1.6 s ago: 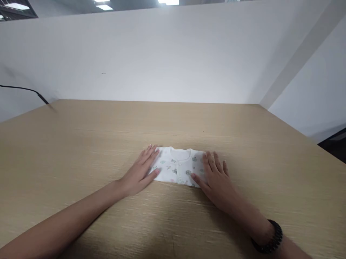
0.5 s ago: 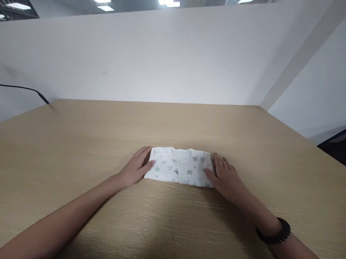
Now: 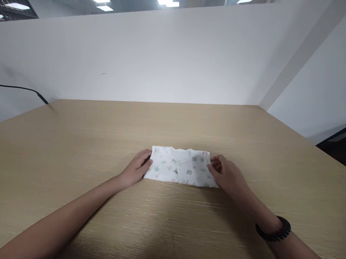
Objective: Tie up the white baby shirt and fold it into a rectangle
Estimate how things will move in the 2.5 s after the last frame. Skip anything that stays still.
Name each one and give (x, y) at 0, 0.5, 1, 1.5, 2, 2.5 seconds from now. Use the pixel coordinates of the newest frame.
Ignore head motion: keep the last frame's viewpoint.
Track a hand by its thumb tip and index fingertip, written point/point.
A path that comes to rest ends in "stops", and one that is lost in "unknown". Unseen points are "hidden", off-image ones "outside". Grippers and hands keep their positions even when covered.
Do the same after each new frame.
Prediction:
left hand: (153, 160)/(158, 155) (151, 159)/(158, 157) (155, 163)/(156, 152) (160, 176)/(162, 157) (154, 161)/(152, 147) (157, 167)/(161, 153)
right hand: (209, 164)/(211, 165) (212, 166)/(214, 170) (214, 168)/(217, 172) (194, 177)/(196, 159) (197, 173)/(201, 156) (203, 169)/(203, 156)

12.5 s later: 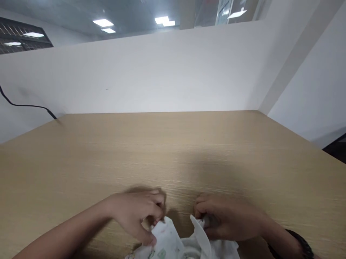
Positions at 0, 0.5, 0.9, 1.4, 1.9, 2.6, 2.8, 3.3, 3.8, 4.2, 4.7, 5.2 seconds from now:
white patterned baby shirt: (184, 246) (189, 241) (186, 237) (190, 230) (183, 215) (187, 189) (187, 189) (185, 189) (186, 188) (186, 184) stops
left hand: (158, 257)/(154, 227) (160, 200)/(156, 190) (151, 205)/(156, 202) (153, 184)/(152, 187) unknown
right hand: (204, 238)/(202, 228) (212, 226)/(194, 217) (208, 218)/(201, 222) (244, 218)/(214, 202) (239, 168)/(238, 173) (203, 185)/(199, 167) (205, 183)/(199, 166) (192, 208)/(181, 183) (184, 164)/(187, 166) (188, 159)/(188, 163) (185, 160)/(184, 163) (186, 162)/(186, 165)

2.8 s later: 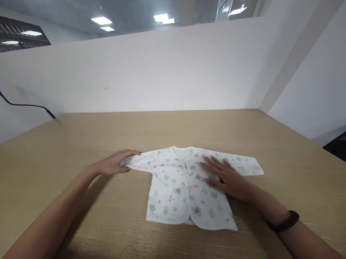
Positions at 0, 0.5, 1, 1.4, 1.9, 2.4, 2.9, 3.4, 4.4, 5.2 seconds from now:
white patterned baby shirt: (188, 187) (186, 187) (187, 186) (187, 182) (186, 181) (187, 181) (187, 182) (187, 180) stops
left hand: (130, 166)/(140, 154) (157, 178)/(160, 161) (178, 161)/(180, 160) (180, 157)/(182, 159) (180, 158)/(182, 159) (182, 158)/(183, 161) (181, 158)/(184, 158) (177, 167)/(181, 166) (185, 169)/(181, 170) (179, 169)/(177, 170)
right hand: (206, 181)/(200, 164) (194, 206)/(183, 181) (185, 162)/(189, 164) (189, 158)/(189, 161) (186, 158)/(185, 162) (187, 160)/(187, 163) (188, 158)/(187, 160) (181, 168)/(192, 172) (187, 168)/(187, 170) (187, 167)/(188, 170)

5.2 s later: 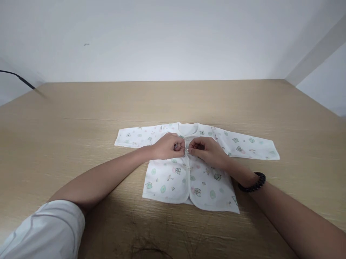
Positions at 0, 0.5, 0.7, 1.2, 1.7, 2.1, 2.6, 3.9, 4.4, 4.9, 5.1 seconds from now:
left hand: (181, 152)/(178, 153) (182, 161)/(181, 161) (187, 172)/(186, 171) (184, 171)/(184, 173) (183, 170)/(180, 174) (182, 172)/(180, 175) (183, 171)/(181, 174) (186, 171)/(183, 174) (183, 173)/(181, 175) stops
right hand: (190, 151)/(191, 154) (189, 161)/(195, 163) (188, 179)/(193, 178) (192, 174)/(192, 171) (190, 188)/(186, 172) (198, 194)/(187, 181) (191, 179)/(194, 177) (190, 173)/(190, 176) stops

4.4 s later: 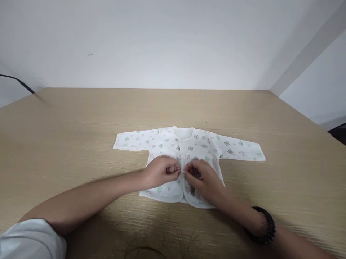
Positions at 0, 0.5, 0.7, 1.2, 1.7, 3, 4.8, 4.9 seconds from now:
left hand: (178, 174)/(177, 176) (180, 174)/(176, 176) (179, 174)/(176, 176) (178, 173)/(177, 172) (178, 176)/(182, 171) (123, 137)/(130, 137) (115, 146)/(121, 142) (117, 141)/(125, 136)

